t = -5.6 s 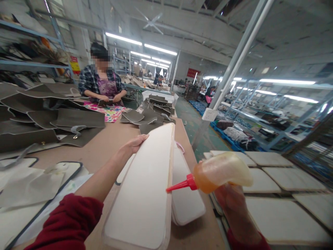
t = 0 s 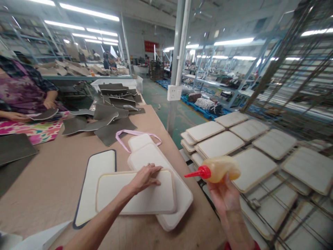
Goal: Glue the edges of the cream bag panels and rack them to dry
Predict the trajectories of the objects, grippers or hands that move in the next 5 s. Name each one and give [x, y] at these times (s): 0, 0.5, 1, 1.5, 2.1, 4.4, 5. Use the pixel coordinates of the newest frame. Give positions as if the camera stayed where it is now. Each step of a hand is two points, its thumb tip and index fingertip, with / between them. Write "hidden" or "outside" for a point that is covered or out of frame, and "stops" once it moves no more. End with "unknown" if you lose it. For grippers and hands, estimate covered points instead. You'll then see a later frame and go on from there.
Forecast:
glue squeeze bottle with red nozzle: hidden [236, 166] [255, 181] [278, 203] [290, 238] [253, 207] [249, 200]
cream rounded bag panel: [136, 192] [119, 227] outside outside outside [88, 248] [117, 218]
left hand: [158, 182]/[162, 173] [148, 211]/[161, 191] [148, 239]/[164, 199] outside/[161, 220] [141, 247]/[153, 212] [125, 182]/[135, 175] [131, 174]/[139, 165]

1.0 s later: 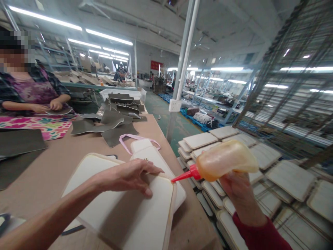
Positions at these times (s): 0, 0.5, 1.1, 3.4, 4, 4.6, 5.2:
glue squeeze bottle with red nozzle: [223, 160] [232, 169] [231, 179] [220, 175] [218, 171] [215, 161] [207, 165]
cream rounded bag panel: [124, 205] [117, 219] [106, 223] [112, 199] [129, 187] [131, 188] [129, 193]
left hand: [152, 196]/[164, 177] [158, 199]/[162, 185] [150, 195]/[156, 183] [139, 159]/[144, 159] [142, 156]/[146, 154] [143, 155]/[143, 155] [141, 151]/[141, 154]
right hand: [220, 169]/[227, 155] [228, 177]/[232, 159] [232, 190]/[227, 174] [216, 180]/[225, 167] [214, 175]/[222, 167] [211, 165]/[222, 154] [202, 172]/[211, 161]

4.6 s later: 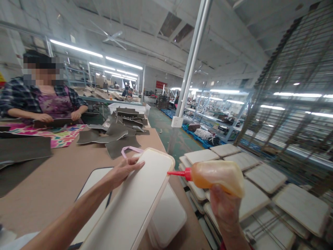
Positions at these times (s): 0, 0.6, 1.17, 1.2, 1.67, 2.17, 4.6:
glue squeeze bottle with red nozzle: [215, 176] [207, 180] [207, 186] [207, 186] [208, 191] [209, 196] [200, 211]
cream rounded bag panel: [134, 200] [131, 205] [129, 210] [128, 210] [130, 210] [131, 207] [134, 177]
left hand: [148, 167]/[147, 167] [146, 163]/[145, 166] [149, 159]/[146, 162] [149, 158]/[147, 162] [149, 155]/[145, 160] [151, 152]/[146, 157] [132, 141]/[129, 146]
right hand: [211, 180]/[221, 170] [203, 186]/[212, 176] [204, 192]/[209, 174] [204, 193]/[210, 173] [206, 199]/[213, 176] [207, 202]/[212, 180] [204, 216]/[200, 200]

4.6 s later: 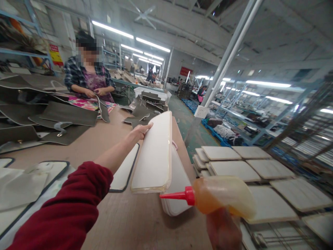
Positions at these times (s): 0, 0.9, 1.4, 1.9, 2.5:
glue squeeze bottle with red nozzle: [221, 197] [216, 151] [196, 181] [207, 161] hidden
cream rounded bag panel: [155, 154] [171, 170] [170, 166] [168, 170] [165, 167]
left hand: [157, 122]/[153, 127] [179, 142]/[173, 142] [174, 141]/[172, 137] [179, 144]/[178, 138] [176, 144]/[175, 138]
right hand: [225, 201]/[221, 187] [214, 152]/[222, 146] [198, 186]/[206, 170] [204, 165]/[214, 157] unknown

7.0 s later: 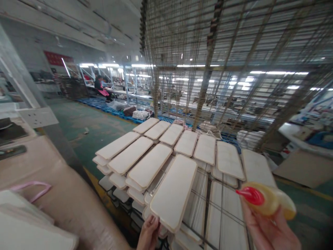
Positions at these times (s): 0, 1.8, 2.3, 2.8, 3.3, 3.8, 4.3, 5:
glue squeeze bottle with red nozzle: [266, 201] hidden hidden [96, 174] [101, 169] [87, 165] [28, 159] outside
cream rounded bag panel: [175, 190] [125, 153] [125, 153] [125, 153] [125, 153] [125, 153] hidden hidden
cream rounded bag panel: [29, 233] [29, 233] outside outside outside outside hidden hidden
left hand: [161, 215]/[158, 207] outside outside outside outside outside outside unknown

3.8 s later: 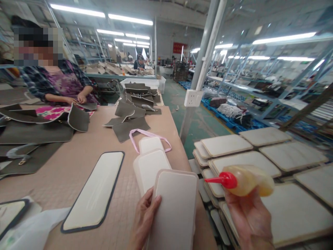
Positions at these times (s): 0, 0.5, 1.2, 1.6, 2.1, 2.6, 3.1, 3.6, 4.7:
glue squeeze bottle with red nozzle: [246, 181] [295, 190] hidden outside hidden hidden [245, 219] hidden hidden
cream rounded bag panel: [173, 215] outside outside outside outside outside outside outside outside
left hand: [162, 195]/[164, 189] [159, 238]/[172, 212] outside outside outside outside outside/[156, 246] outside/[153, 246] outside
right hand: [254, 181]/[247, 172] [322, 218]/[288, 162] unknown

